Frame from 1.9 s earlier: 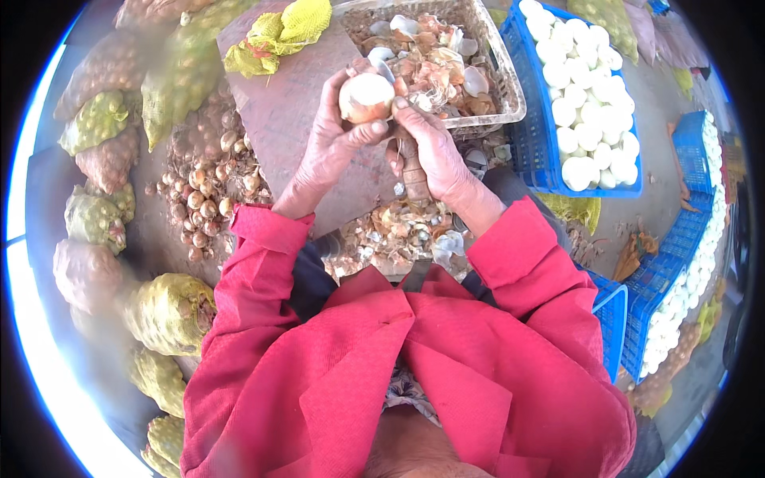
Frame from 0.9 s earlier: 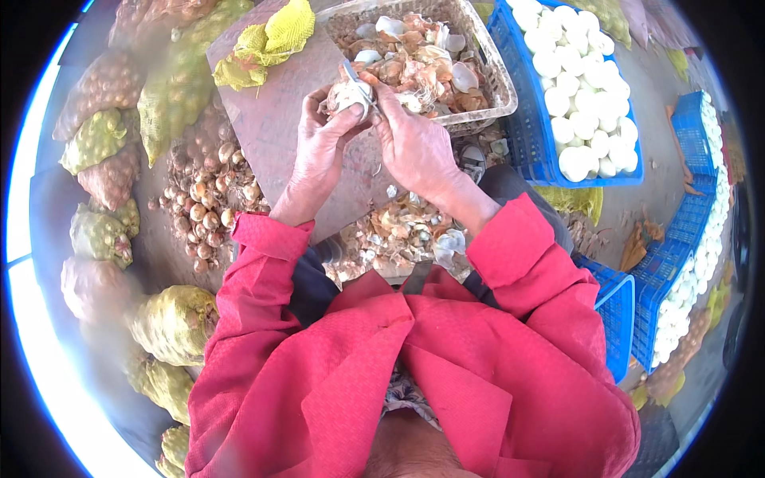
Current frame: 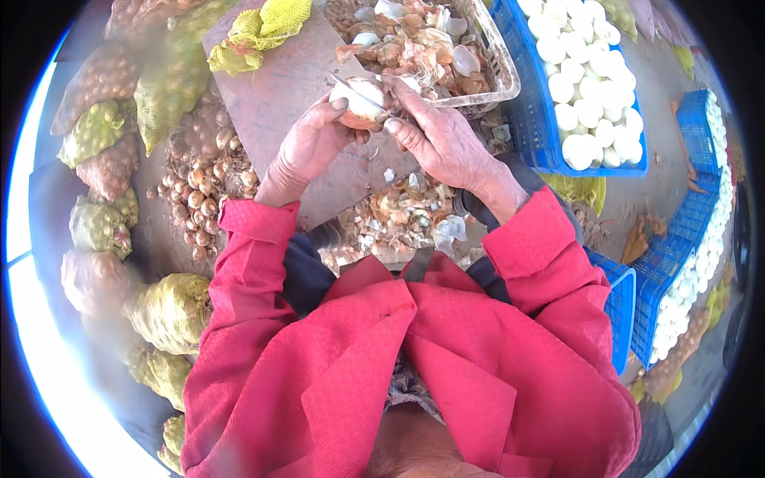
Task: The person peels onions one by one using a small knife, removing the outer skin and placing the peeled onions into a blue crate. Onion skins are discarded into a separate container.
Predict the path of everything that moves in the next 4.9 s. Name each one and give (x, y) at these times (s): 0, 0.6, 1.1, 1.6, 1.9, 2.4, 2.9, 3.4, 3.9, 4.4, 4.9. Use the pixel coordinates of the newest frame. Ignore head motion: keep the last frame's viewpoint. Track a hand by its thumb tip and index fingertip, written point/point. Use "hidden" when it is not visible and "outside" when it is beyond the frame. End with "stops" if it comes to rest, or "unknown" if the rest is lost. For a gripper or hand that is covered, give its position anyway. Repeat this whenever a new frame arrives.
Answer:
onion: (360, 103) (359, 100) (369, 113) (372, 126) (369, 125) (377, 146) (383, 144) (388, 127) (387, 141) (386, 131) (383, 118)
small knife with wooden handle: (392, 115) (394, 105) (410, 90) (440, 76) (423, 113) (421, 123) (421, 115) (441, 105) (438, 126) (438, 117) (428, 114)
left hand: (341, 100)/(365, 87) (342, 96)/(375, 89) (356, 117)/(379, 93) (365, 133)/(375, 97) (375, 127)/(378, 98) (386, 158)/(393, 122) (392, 156)/(398, 122) (367, 123)/(392, 93) (376, 143)/(400, 110) (369, 133)/(389, 100) (380, 118)/(386, 89)
right hand: (393, 127)/(393, 83) (396, 120)/(390, 81) (411, 98)/(407, 80) (428, 83)/(432, 69) (402, 128)/(404, 105) (405, 135)/(405, 116) (406, 127)/(414, 117) (420, 105)/(416, 118) (412, 135)/(406, 130) (416, 122)/(409, 122) (410, 135)/(412, 100)

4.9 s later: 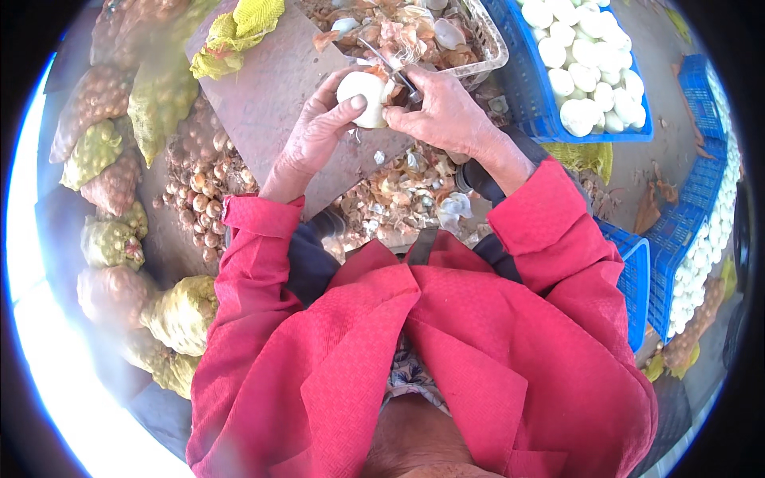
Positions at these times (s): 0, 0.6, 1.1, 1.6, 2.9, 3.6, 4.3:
onion: (363, 99) (359, 100) (364, 115) (365, 113) (360, 106) (361, 115) (345, 100)
small knife with wooden handle: (410, 90) (414, 84) (407, 108) (399, 106) (420, 90) (408, 102) (433, 85)
large piece of onion peel: hidden hidden hidden hidden (397, 122) (395, 128) (396, 96)
left hand: (359, 100)/(365, 70) (348, 97)/(361, 66) (377, 128)/(375, 94) (381, 136)/(379, 96) (372, 126)/(371, 72) (382, 135)/(370, 68) (346, 93)/(352, 79)
right hand: (393, 113)/(392, 78) (391, 98)/(390, 85) (390, 123)/(390, 102) (388, 124)/(391, 99) (391, 95)/(396, 108) (386, 119)/(375, 103) (400, 84)/(394, 81)

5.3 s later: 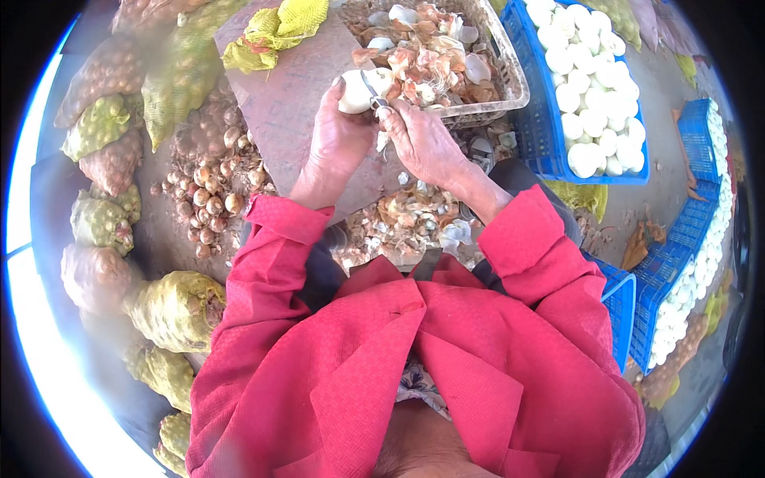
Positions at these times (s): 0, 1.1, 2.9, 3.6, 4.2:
onion: (363, 90) (338, 85) (624, 49) hidden hidden
small knife with wooden handle: (382, 109) (382, 105) (626, 81) (437, 152) (377, 156)
left hand: (336, 80)/(364, 76) (306, 65)/(331, 65) (439, 180)/(448, 184) (358, 206)/(368, 196) (306, 197)/(305, 185)
right hand: (386, 114)/(388, 111) (383, 105)/(388, 119) (619, 56)/(618, 65) (413, 153)/(403, 148) (367, 141)/(369, 150)

